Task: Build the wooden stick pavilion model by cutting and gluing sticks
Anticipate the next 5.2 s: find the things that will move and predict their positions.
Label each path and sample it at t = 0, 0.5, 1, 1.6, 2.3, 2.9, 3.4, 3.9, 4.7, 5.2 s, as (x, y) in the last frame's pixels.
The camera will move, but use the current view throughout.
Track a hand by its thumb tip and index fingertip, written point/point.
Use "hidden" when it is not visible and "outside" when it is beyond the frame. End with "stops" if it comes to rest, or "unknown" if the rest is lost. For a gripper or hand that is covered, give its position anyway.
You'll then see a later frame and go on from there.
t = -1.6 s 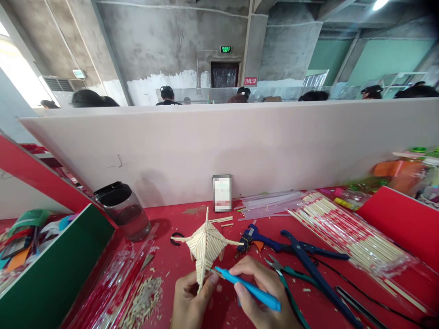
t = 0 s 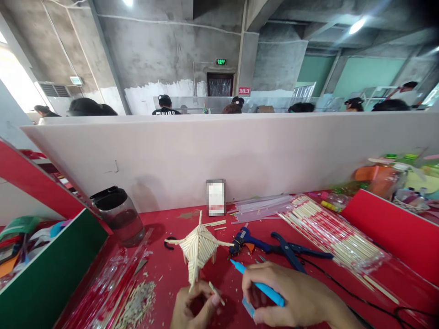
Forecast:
blue marker pen: (259, 283) (267, 304) (269, 300) (267, 309) outside (260, 322) (284, 315) (269, 322) outside outside
blue pen cap: (249, 309) hidden hidden (228, 318) outside (255, 317) hidden hidden (236, 299) (234, 296)
short wooden stick: (217, 293) outside (227, 323) (210, 309) (217, 318) (215, 303) (224, 307) (224, 306) (234, 312) (233, 306)
left hand: (219, 290)/(219, 305) outside unknown
right hand: (259, 319)/(248, 310) outside/(250, 312) (266, 298)/(247, 288) (267, 303)/(254, 300) outside/(242, 325) (265, 322)/(252, 327) (278, 298)/outside unknown

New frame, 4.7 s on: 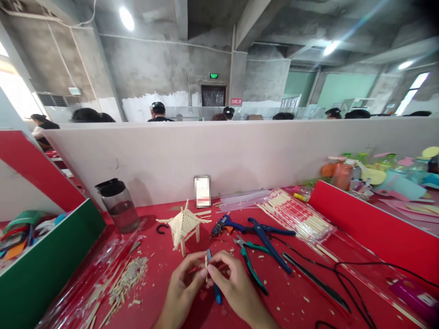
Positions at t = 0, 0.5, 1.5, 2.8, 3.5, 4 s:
blue marker pen: (214, 279) (219, 276) (220, 289) stops
short wooden stick: (206, 264) (208, 264) (213, 271) (204, 241) (207, 244) (208, 244)
dark blue long-handled cutter: (266, 238) (266, 238) (265, 238) (213, 273) stops
left hand: (208, 268)/(208, 256) (206, 270)/(209, 265) (205, 271)/(207, 278) (197, 248)/(197, 252) (202, 252)/(201, 257) (201, 252)/(202, 257)
right hand: (207, 263)/(207, 269) (209, 265)/(208, 271) (257, 236)/(261, 222) (217, 282)/(210, 260) (220, 273)/(211, 261) (220, 273)/(212, 263)

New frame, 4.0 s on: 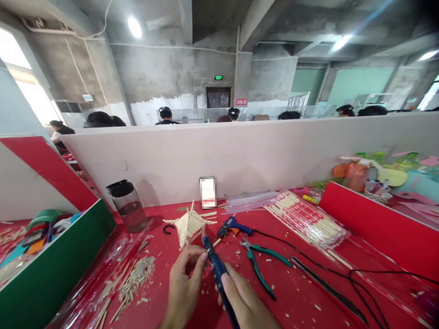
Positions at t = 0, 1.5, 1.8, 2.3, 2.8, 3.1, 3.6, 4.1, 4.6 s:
left hand: (207, 253)/(207, 258) (204, 256)/(207, 260) (206, 257)/(209, 261) (205, 257)/(208, 262) (204, 259)/(208, 260) (202, 258)/(207, 260) (204, 258)/(206, 265) (201, 261)/(207, 262) (200, 260)/(206, 263)
right hand: (225, 275)/(218, 265) (225, 286)/(218, 264) (225, 278)/(217, 263) (224, 279)/(218, 264) (224, 278)/(219, 265) (224, 279)/(218, 265) (224, 280)/(218, 267) (225, 281)/(218, 267) (227, 282)/(218, 266)

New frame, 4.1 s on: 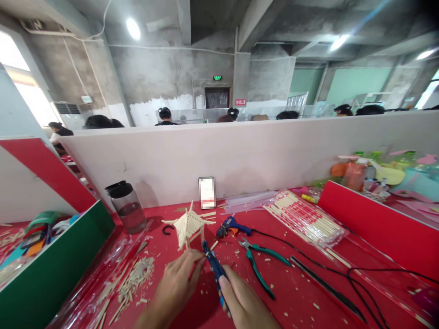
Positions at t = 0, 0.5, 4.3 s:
dark blue long-handled cutter: (218, 273) (218, 273) (231, 263)
right hand: (224, 281)/(217, 267) (226, 282)/(217, 266) (239, 268)/(235, 260)

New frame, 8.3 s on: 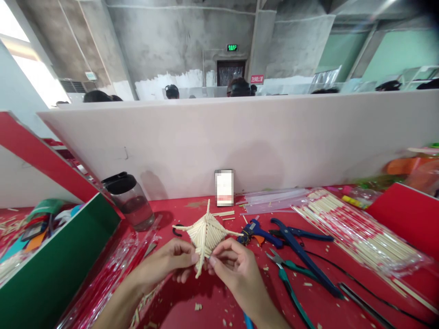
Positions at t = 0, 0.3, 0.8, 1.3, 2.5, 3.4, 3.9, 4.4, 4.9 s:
short wooden stick: (205, 257) (204, 257) (205, 257) (214, 261) hidden hidden hidden hidden hidden
blue hot glue gun: (256, 231) (256, 231) (256, 231) (256, 231) (252, 233) (287, 194) (282, 207) (259, 237) (259, 262)
left hand: (203, 257)/(193, 275) (204, 258)/(194, 275) (204, 256)/(197, 273) (194, 253)/(179, 270) (195, 264)/(198, 268) (196, 265)/(200, 272) (196, 263)/(198, 267) stops
right hand: (208, 258)/(214, 258) (207, 257)/(214, 258) (207, 254)/(215, 253) (213, 261)/(221, 256) (253, 234)/(252, 223) (302, 204)/(310, 200) (287, 222)/(281, 214) (272, 263)/(262, 265) (255, 268)/(249, 266)

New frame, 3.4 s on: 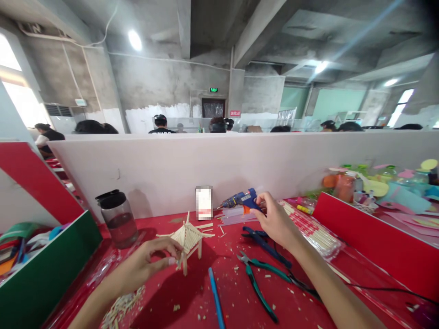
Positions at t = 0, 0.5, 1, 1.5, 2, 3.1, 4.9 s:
blue hot glue gun: (243, 200) (238, 208) (223, 232) (226, 254) (225, 259) (226, 253) (231, 249)
right hand: (254, 208)/(258, 204) (241, 218)/(240, 215) (231, 249)/(227, 255) (222, 257)/(220, 263) (220, 260)/(223, 272) (221, 256)/(224, 266) (228, 250)/(222, 257)

